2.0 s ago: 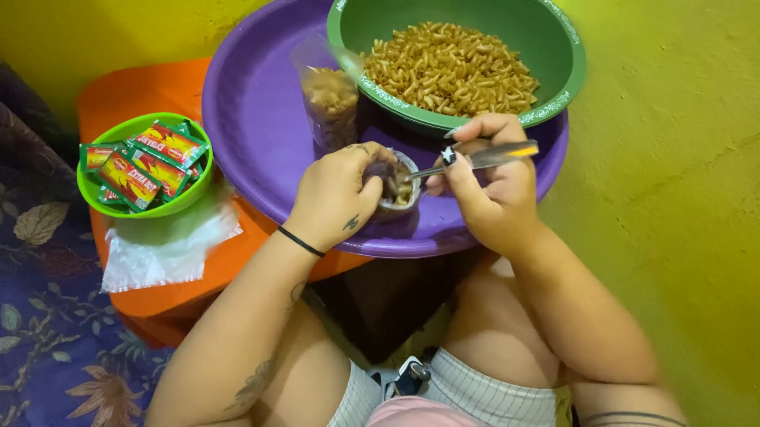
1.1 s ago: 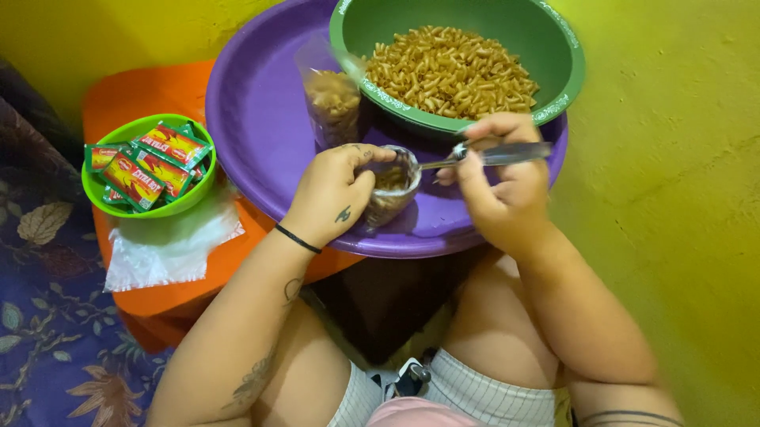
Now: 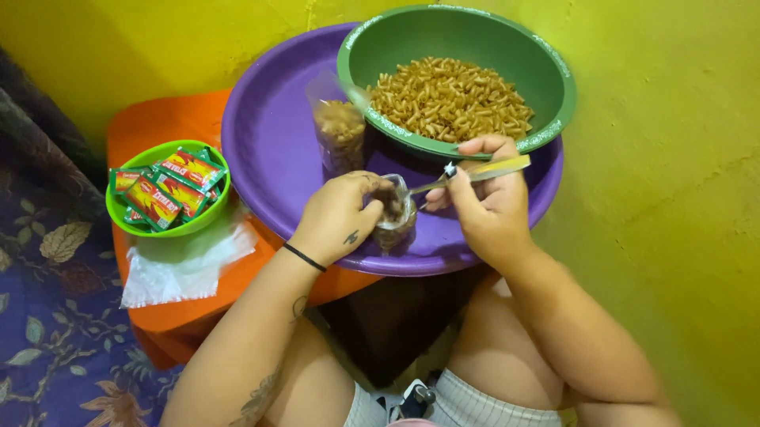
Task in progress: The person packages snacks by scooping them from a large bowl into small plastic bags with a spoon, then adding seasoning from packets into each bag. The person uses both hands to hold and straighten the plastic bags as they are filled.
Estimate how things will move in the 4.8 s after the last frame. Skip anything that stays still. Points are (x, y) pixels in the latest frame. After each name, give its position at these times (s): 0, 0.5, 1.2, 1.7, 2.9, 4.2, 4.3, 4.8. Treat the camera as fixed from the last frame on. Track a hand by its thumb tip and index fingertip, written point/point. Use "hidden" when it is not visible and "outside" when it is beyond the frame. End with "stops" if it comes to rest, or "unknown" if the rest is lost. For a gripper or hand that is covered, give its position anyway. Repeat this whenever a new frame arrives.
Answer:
metal spoon: (451, 180) (447, 184) (526, 127) (469, 75) (534, 71) (541, 93) (526, 102) (468, 146)
left hand: (371, 204)/(389, 190) (366, 201)/(390, 191) (368, 209)/(396, 196) (368, 211)/(396, 193) (373, 213)/(400, 195) (366, 203)/(393, 175) stops
right hand: (456, 170)/(466, 149) (446, 174)/(453, 158) (550, 114)/(556, 105) (470, 73)/(465, 75) (546, 61)/(536, 61) (569, 68)/(554, 81) (557, 71)/(544, 88) (482, 118)/(476, 137)

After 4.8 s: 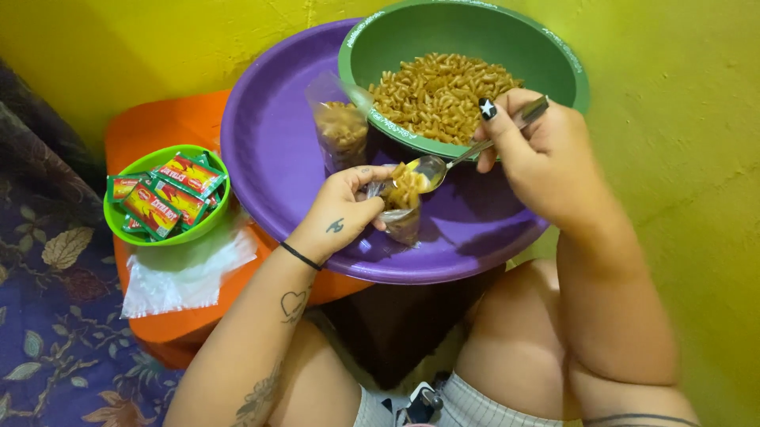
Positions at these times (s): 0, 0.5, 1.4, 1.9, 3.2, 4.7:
metal spoon: (477, 147) (465, 152) (453, 169) (443, 180) (467, 171) (512, 126)
left hand: (373, 207)/(397, 174) (376, 201)/(395, 182) (379, 199)/(387, 183) (362, 200)/(390, 183) (378, 203)/(396, 180) (371, 213)/(394, 191)
right hand: (492, 117)/(486, 137) (477, 144)/(470, 142) (461, 175)/(455, 173) (456, 184)/(449, 185) (489, 140)/(490, 170) (548, 94)/(533, 113)

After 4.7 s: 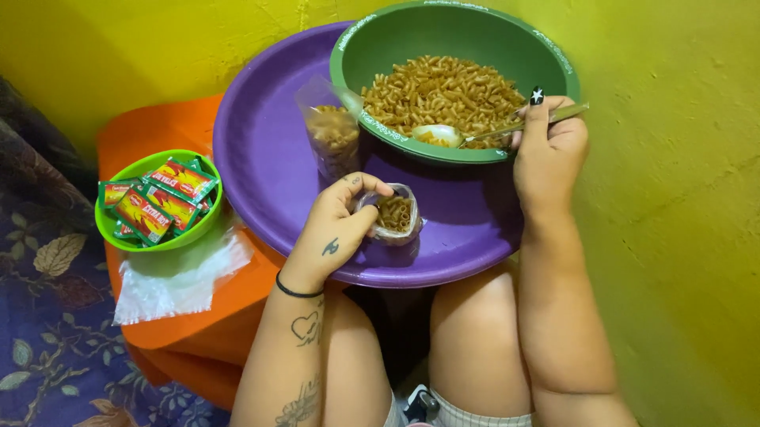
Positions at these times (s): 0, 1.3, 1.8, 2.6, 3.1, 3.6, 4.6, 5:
metal spoon: (505, 129) (470, 186) (475, 186) (442, 188) (462, 183) (437, 196) (445, 200) (447, 196)
left hand: (367, 217)/(389, 194) (359, 212)/(385, 188) (366, 215)/(388, 197) (362, 213)/(384, 187) (394, 223)/(347, 174) (400, 239)/(361, 165) (402, 247)/(395, 184) (396, 247)/(396, 175)
right hand: (540, 98)/(526, 117) (483, 183)/(479, 180) (494, 175)/(489, 174) (451, 185)/(449, 177) (473, 175)/(480, 173) (432, 202)/(435, 199) (438, 193)/(446, 208) (444, 192)/(452, 205)

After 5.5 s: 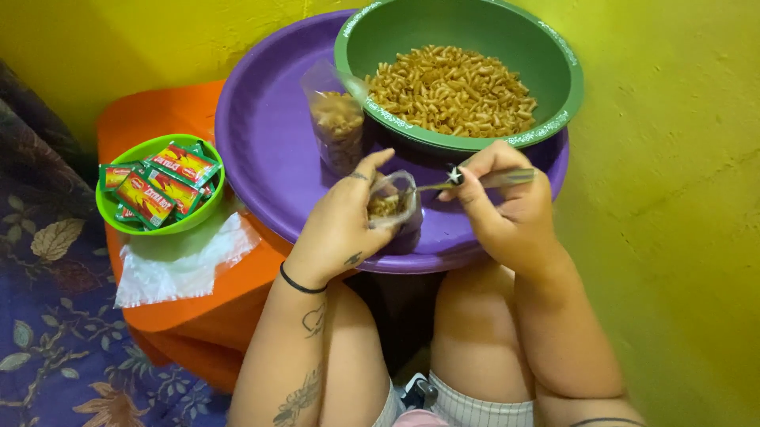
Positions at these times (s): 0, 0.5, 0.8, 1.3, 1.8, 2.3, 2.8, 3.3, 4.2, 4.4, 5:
metal spoon: (458, 183) (441, 186) (446, 188) (457, 181) (457, 188) (470, 186) (472, 186) (453, 189) (524, 134) (521, 129) (514, 142)
small clear snack bag with rolled rim: (393, 205) (397, 211) (399, 213) (408, 215) (407, 219) (404, 219) (401, 211) (401, 220) (408, 224) (409, 221) (402, 222)
left hand: (391, 231)/(389, 154) (401, 235)/(390, 154) (400, 237)/(382, 153) (390, 249)/(383, 155) (390, 243)/(406, 172) (395, 240)/(411, 176) (393, 231)/(405, 167) (404, 253)/(405, 174) (399, 222)/(380, 165) (384, 229)/(370, 178) (370, 205)/(367, 159)
right hand: (456, 174)/(462, 192) (431, 180)/(436, 196) (437, 185)/(442, 201) (443, 173)/(447, 188) (447, 181)/(449, 196) (459, 175)/(467, 193) (464, 176)/(472, 195) (441, 184)/(449, 193) (515, 121)/(528, 130) (518, 120)/(555, 93) (441, 209)/(440, 177)

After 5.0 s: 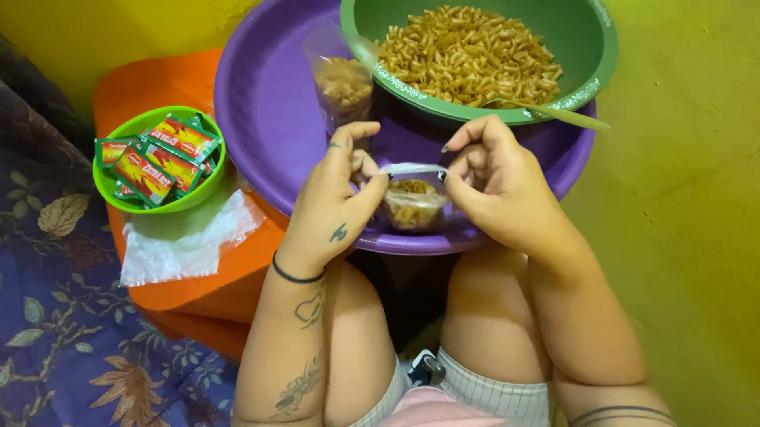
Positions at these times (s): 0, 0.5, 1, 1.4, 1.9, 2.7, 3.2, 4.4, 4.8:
green and red seasoning packet: (142, 176) (142, 176) (126, 179) (115, 182) (296, 220) (416, 199) (438, 176) (455, 151) (439, 175)
left hand: (378, 180)/(375, 129) (383, 194)/(381, 137) (237, 179)/(189, 145) (197, 196)/(147, 167) (298, 236)/(310, 211) (404, 225)/(403, 205) (433, 193)/(427, 188) (431, 235)/(408, 183) (399, 200)/(401, 195)
right hand: (455, 185)/(455, 150) (452, 186)/(452, 166) (348, 275)/(340, 265) (310, 317)/(302, 312) (351, 251)/(336, 187) (435, 207)/(432, 190) (442, 184)/(447, 172) (488, 153)/(490, 120) (469, 169)/(467, 149)

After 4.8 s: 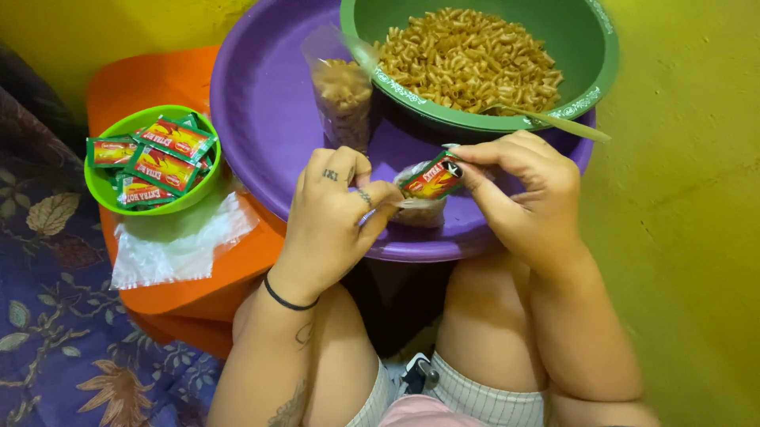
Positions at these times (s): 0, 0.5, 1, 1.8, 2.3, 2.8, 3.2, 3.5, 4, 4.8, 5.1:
green and red seasoning packet: (430, 179) (425, 172) (415, 191) (405, 224) (406, 222) (407, 223) (415, 219) (409, 225) (414, 228) (415, 226) hidden
left hand: (391, 203)/(393, 198) (380, 211)/(381, 203) (382, 211)/(383, 204) (382, 217)/(375, 211) (371, 205)/(378, 194) (380, 200)/(382, 193) (396, 211)/(386, 195) (379, 189)/(366, 177) (399, 201)/(366, 152) (392, 217)/(390, 204) (393, 203)/(392, 169)
right hand: (461, 173)/(460, 153) (455, 163)/(464, 153) (433, 185)/(427, 173) (414, 229)/(408, 222) (425, 227)/(411, 216) (444, 190)/(434, 182) (442, 180)/(436, 161) (438, 181)/(440, 166) (451, 190)/(452, 165) (451, 223)/(451, 209) (439, 182)/(440, 185)

